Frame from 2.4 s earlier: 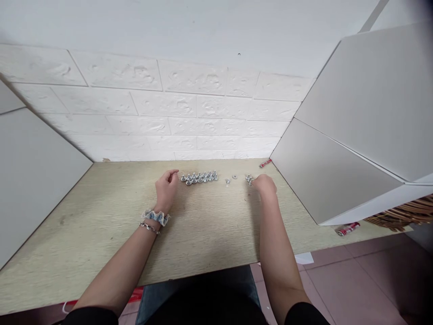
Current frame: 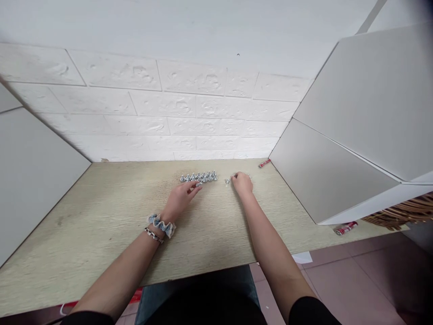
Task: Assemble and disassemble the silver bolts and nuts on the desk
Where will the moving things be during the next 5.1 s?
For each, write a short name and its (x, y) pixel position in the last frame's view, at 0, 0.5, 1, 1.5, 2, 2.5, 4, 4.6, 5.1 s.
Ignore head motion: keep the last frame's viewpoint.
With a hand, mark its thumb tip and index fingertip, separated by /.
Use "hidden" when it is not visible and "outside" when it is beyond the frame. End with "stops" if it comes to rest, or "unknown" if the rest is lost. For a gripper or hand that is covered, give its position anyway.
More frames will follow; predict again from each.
silver washer: (235, 176) (236, 171) (201, 183) (197, 182) (198, 182) (199, 186) (201, 187) (200, 184) (199, 181)
silver nut: (227, 181) (227, 181) (227, 181) (227, 181) (227, 181) (202, 183) (202, 186) (203, 185) (199, 181)
left hand: (201, 188)/(199, 184) (201, 189)/(200, 185) (201, 189)/(202, 188) (200, 186)/(197, 191) (200, 187)/(197, 191) (200, 189)/(201, 192) (202, 192)/(203, 194) (204, 190)/(205, 189) (203, 187)/(203, 190)
right hand: (233, 177)/(235, 178) (231, 172)/(233, 171) (200, 188)/(199, 182) (230, 179)/(229, 175) (228, 179)/(227, 180) (203, 185)/(199, 182) (206, 186)/(199, 185) (204, 187)/(200, 186) (198, 186)/(193, 175)

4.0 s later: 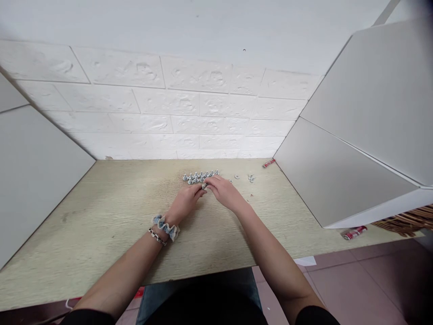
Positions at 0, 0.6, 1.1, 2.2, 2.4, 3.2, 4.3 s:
silver bolt: (204, 186) (205, 185) (202, 182) (192, 181) (195, 181) (198, 186) (187, 180)
silver washer: (204, 186) (203, 183) (202, 181) (192, 181) (195, 181) (198, 186) hidden
silver nut: (204, 185) (205, 185) (202, 181) (192, 181) (195, 181) (198, 186) hidden
left hand: (204, 191)/(206, 193) (207, 189)/(208, 188) (206, 187)/(206, 189) (191, 176)/(189, 168) (193, 176)/(193, 170) (198, 180)/(196, 172) (188, 181)/(187, 183)
right hand: (209, 186)/(202, 184) (206, 187)/(203, 186) (201, 186)/(196, 174) (213, 180)/(205, 201) (210, 181)/(200, 183) (202, 185)/(194, 181) (231, 168)/(226, 174)

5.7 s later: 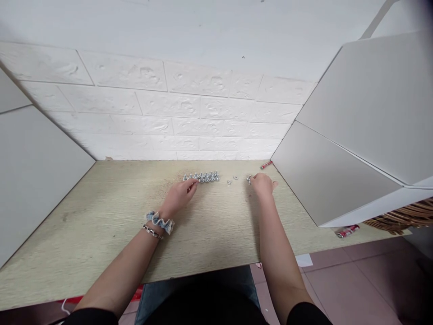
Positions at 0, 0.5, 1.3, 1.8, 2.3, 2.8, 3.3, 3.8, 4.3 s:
silver bolt: (250, 180) (207, 190) (203, 187) (204, 187) (203, 187) (203, 187) (202, 185) (202, 186) (203, 189)
silver washer: (235, 177) (235, 177) (235, 178) (235, 179) (216, 175) (204, 187) stops
silver nut: (229, 182) (229, 182) (229, 182) (229, 182) (230, 182) (230, 182) (231, 182) (205, 184) (203, 188)
left hand: (197, 185)/(199, 184) (208, 194)/(210, 191) (205, 189)/(203, 190) (206, 190)/(204, 191) (205, 190)/(205, 189) (205, 188)/(204, 193) (204, 188)/(202, 192) (205, 190)/(203, 193) (204, 192)/(207, 194)
right hand: (253, 178)/(253, 181) (209, 189)/(209, 190) (236, 177)/(238, 174) (234, 178)/(236, 178) (215, 177)/(216, 175) (210, 181)/(210, 176) (231, 183)/(229, 183) (206, 186)/(203, 182) (206, 189)/(203, 187)

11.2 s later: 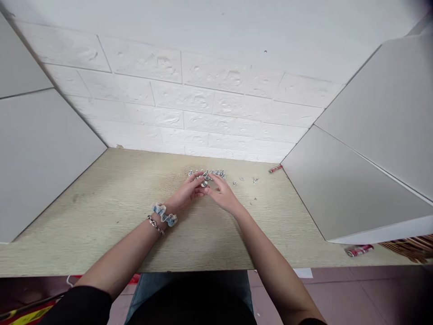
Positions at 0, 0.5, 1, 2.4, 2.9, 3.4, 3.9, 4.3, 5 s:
silver bolt: (204, 184) (202, 183) (204, 183) (186, 173) stops
silver bolt: (255, 180) (255, 180) (255, 180) (255, 180) (255, 180) (256, 180) (218, 183) (207, 187) (205, 185)
left hand: (205, 178)/(206, 174) (204, 177)/(202, 172) (205, 178)/(203, 172) (185, 170)/(186, 171) (185, 172)/(187, 172) (178, 165)/(183, 162) (209, 188)/(211, 180) (211, 188)/(211, 186) (209, 186)/(208, 183)
right hand: (205, 190)/(206, 176) (217, 182)/(212, 196) (221, 183)/(213, 197) (232, 173)/(225, 176) (263, 168)/(259, 165) (258, 180)/(255, 178) (221, 181)/(221, 183) (233, 174)/(229, 171) (241, 179)/(241, 179)

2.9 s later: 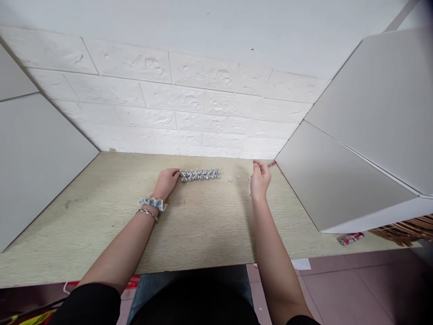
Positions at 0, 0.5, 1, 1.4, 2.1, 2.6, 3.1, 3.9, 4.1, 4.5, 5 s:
silver bolt: (250, 178) (251, 177) (213, 182) (203, 186) stops
silver washer: (237, 176) (237, 176) hidden hidden (237, 178) (234, 172) (203, 187) stops
silver nut: (230, 181) (230, 181) (230, 181) (230, 181) (230, 181) (230, 181) (230, 181) (230, 181) (230, 181) (229, 179) (215, 179)
left hand: (181, 173)/(183, 173) (172, 166)/(177, 162) (204, 187)/(206, 179) (206, 187)/(206, 185) (204, 185)/(204, 182) (206, 186)/(205, 183) (207, 187)/(209, 190) (209, 190)/(210, 189) (208, 186)/(209, 184) (207, 186)/(207, 188) (207, 188)/(207, 192)
right hand: (257, 165)/(253, 161) (253, 177)/(251, 175) (216, 179)/(216, 181) (227, 172)/(224, 169) (237, 177)/(236, 177) (234, 173)/(232, 173) (204, 185)/(203, 185) (208, 179)/(206, 183) (206, 182)/(203, 186) (229, 178)/(228, 176) (214, 181)/(213, 180)

